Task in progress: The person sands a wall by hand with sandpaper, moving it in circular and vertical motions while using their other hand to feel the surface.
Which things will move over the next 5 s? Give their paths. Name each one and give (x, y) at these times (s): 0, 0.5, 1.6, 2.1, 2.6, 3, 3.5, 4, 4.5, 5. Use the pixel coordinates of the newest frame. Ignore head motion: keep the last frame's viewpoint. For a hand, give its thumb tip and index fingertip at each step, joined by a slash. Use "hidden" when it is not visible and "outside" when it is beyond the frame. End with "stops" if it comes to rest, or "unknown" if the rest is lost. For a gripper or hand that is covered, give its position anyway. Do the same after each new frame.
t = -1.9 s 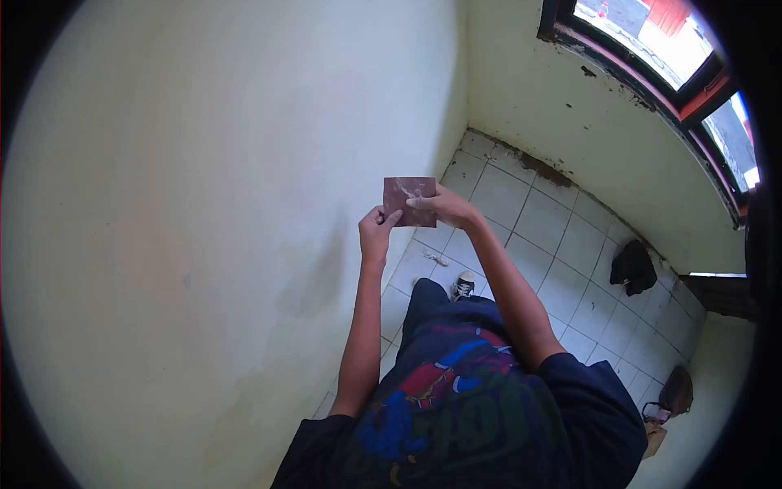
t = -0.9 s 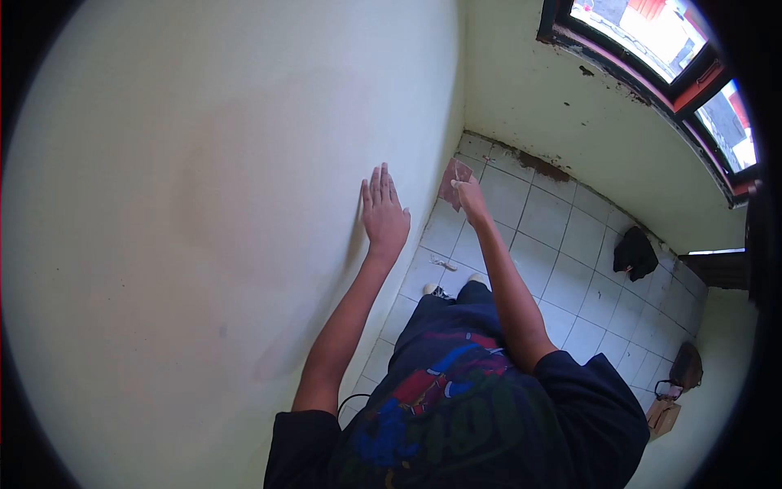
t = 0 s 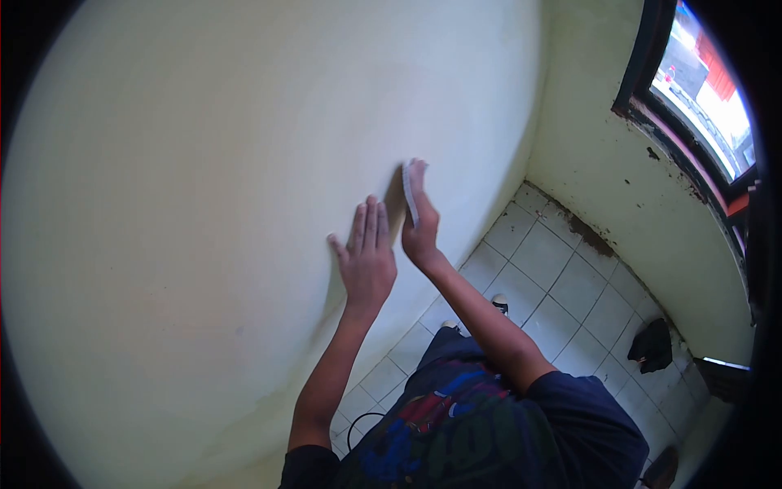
square sheet of sandpaper: (412, 189) (415, 199) (445, 217) (422, 223) (359, 218) (379, 191) (420, 172) (443, 181) (442, 199) (444, 192)
left hand: (385, 243)/(380, 206) (394, 233)/(381, 202) (358, 262)/(351, 223) (373, 275)/(351, 233) (325, 289)/(281, 255) (336, 267)/(311, 227) (377, 236)/(354, 189) (416, 196)/(399, 149) (413, 199)/(414, 153) (419, 197)/(422, 163)
right hand: (410, 199)/(413, 165) (417, 224)/(428, 186) (442, 225)/(450, 201) (418, 237)/(425, 206) (353, 227)/(350, 199) (382, 223)/(375, 172) (413, 205)/(423, 156) (442, 211)/(441, 167) (441, 223)/(441, 187) (439, 211)/(442, 177)

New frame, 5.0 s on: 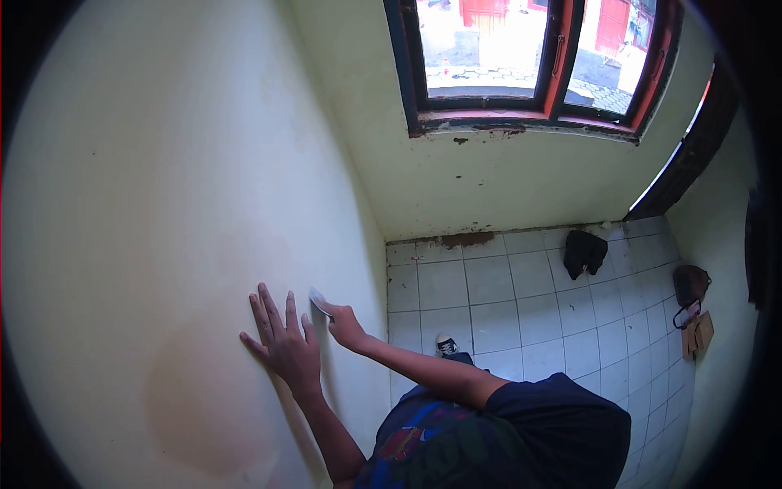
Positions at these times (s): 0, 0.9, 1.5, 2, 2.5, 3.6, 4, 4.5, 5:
square sheet of sandpaper: (320, 302) (299, 287) (315, 301) (314, 297) (317, 301) (324, 304) (280, 283) (280, 281) (273, 280)
right hand: (326, 318)/(311, 292) (303, 306)/(296, 271) (321, 319)/(309, 288) (317, 314)/(307, 286) (322, 320)/(313, 295) (320, 317)/(318, 293) (283, 311)/(273, 280) (279, 314)/(271, 278) (275, 317)/(260, 290)

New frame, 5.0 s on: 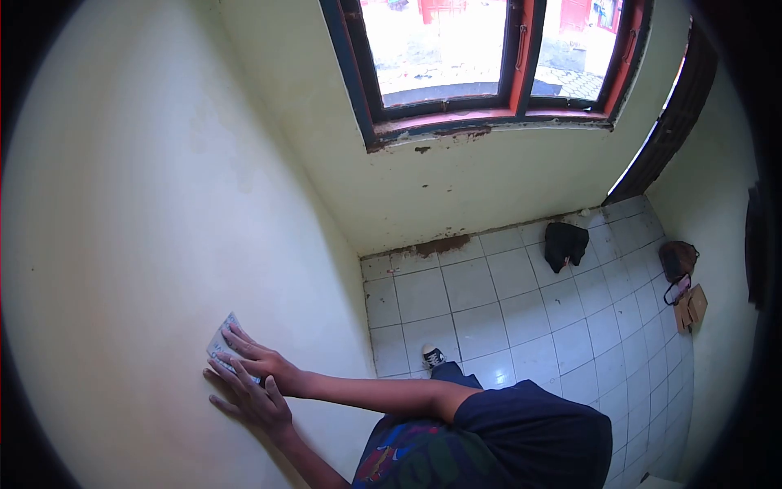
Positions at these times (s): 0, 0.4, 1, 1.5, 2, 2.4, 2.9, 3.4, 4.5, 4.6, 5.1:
square sheet of sandpaper: (230, 344) (262, 335) (246, 334) (237, 331) (258, 328) (271, 319) (284, 334) (285, 337) (267, 348) (238, 350) (238, 346)
left hand: (269, 377)/(229, 357) (268, 372)/(233, 351) (270, 375)/(233, 355) (262, 372)/(228, 355) (261, 369)/(230, 353) (255, 363)/(226, 350) (260, 366)/(226, 355) (263, 370)/(231, 353) (271, 373)/(247, 353) stops
right hand: (239, 379)/(219, 355) (269, 355)/(252, 326) (261, 354)/(235, 330) (260, 348)/(231, 324) (276, 353)/(250, 321) (288, 334)/(260, 310) (302, 348)/(276, 323) (301, 352)/(275, 330) (272, 367)/(260, 342) (249, 373)/(233, 347) (254, 374)/(239, 348)

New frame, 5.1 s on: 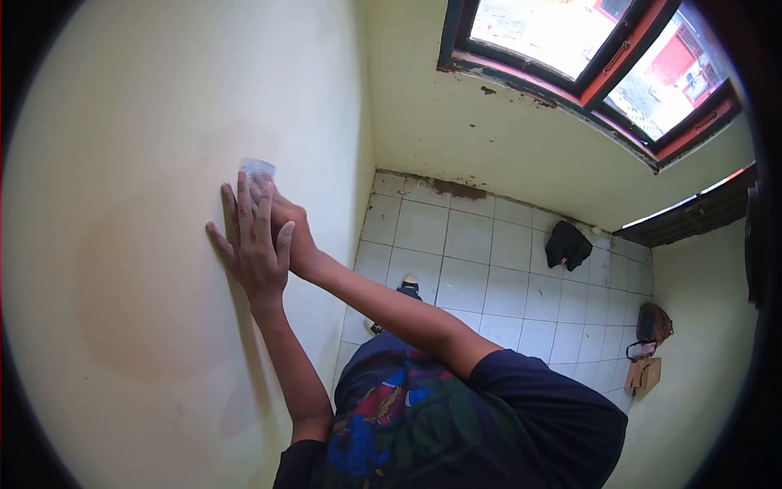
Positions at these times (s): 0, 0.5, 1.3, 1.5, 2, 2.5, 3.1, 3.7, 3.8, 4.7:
square sheet of sandpaper: (257, 181) (261, 179) (278, 187) (287, 201) (229, 185) (276, 214) (292, 200) (265, 148) (201, 156) (273, 158)
right hand: (261, 218)/(256, 183) (257, 219)/(252, 183) (280, 215)/(273, 178) (292, 225)/(285, 190) (221, 220)/(222, 176) (261, 232)/(259, 200) (291, 215)/(290, 181) (264, 174)/(257, 131) (209, 182)/(188, 140) (275, 178)/(264, 141)

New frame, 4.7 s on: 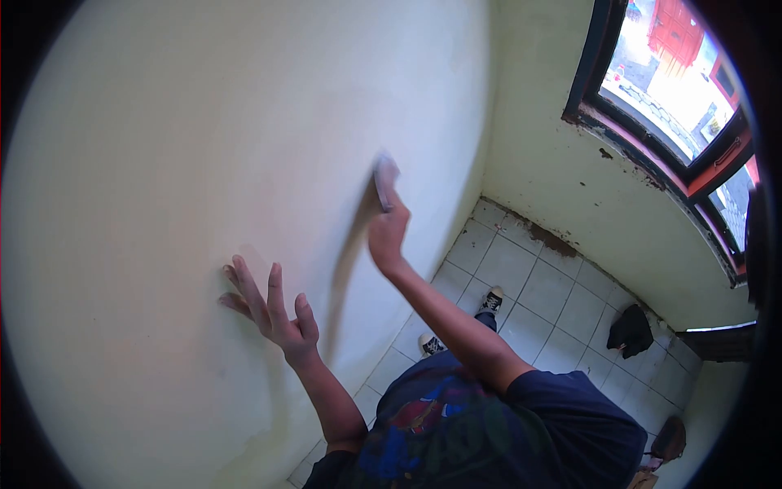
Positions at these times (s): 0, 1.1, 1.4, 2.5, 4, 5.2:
square sheet of sandpaper: (385, 181) (344, 198) (356, 199) (435, 71) outside outside
left hand: (294, 295)/(270, 263) (292, 312)/(255, 277) (296, 306)/(256, 272) (306, 216)/(247, 224) (289, 245)/(235, 235) (292, 284)/(249, 269)
right hand: (382, 200)/(380, 163) (337, 220)/(340, 181) (357, 210)/(348, 185) (433, 85)/(426, 57) outside (314, 21)/outside

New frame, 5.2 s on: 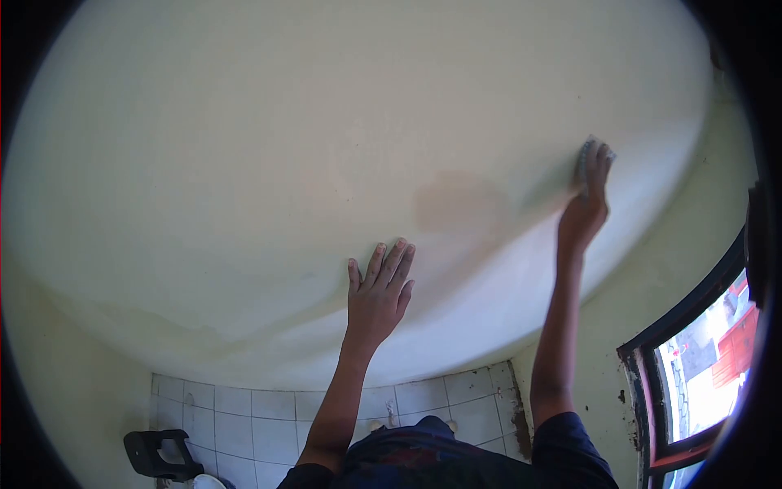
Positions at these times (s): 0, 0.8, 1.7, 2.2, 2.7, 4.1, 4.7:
square sheet of sandpaper: (594, 164) (551, 175) (540, 163) (616, 78) (635, 124) (545, 252) (571, 202)
left hand: (412, 285)/(404, 248) (404, 305)/(383, 266) (421, 303)/(390, 266) (465, 274)/(439, 234) (476, 270)/(450, 237) (488, 297)/(482, 262) (459, 296)/(450, 267)
right hand: (581, 179)/(586, 149) (543, 186)/(532, 160) (537, 186)/(521, 167) (624, 108)/(609, 76) (614, 162)/(613, 135) (543, 267)/(536, 253) (570, 221)/(565, 200)

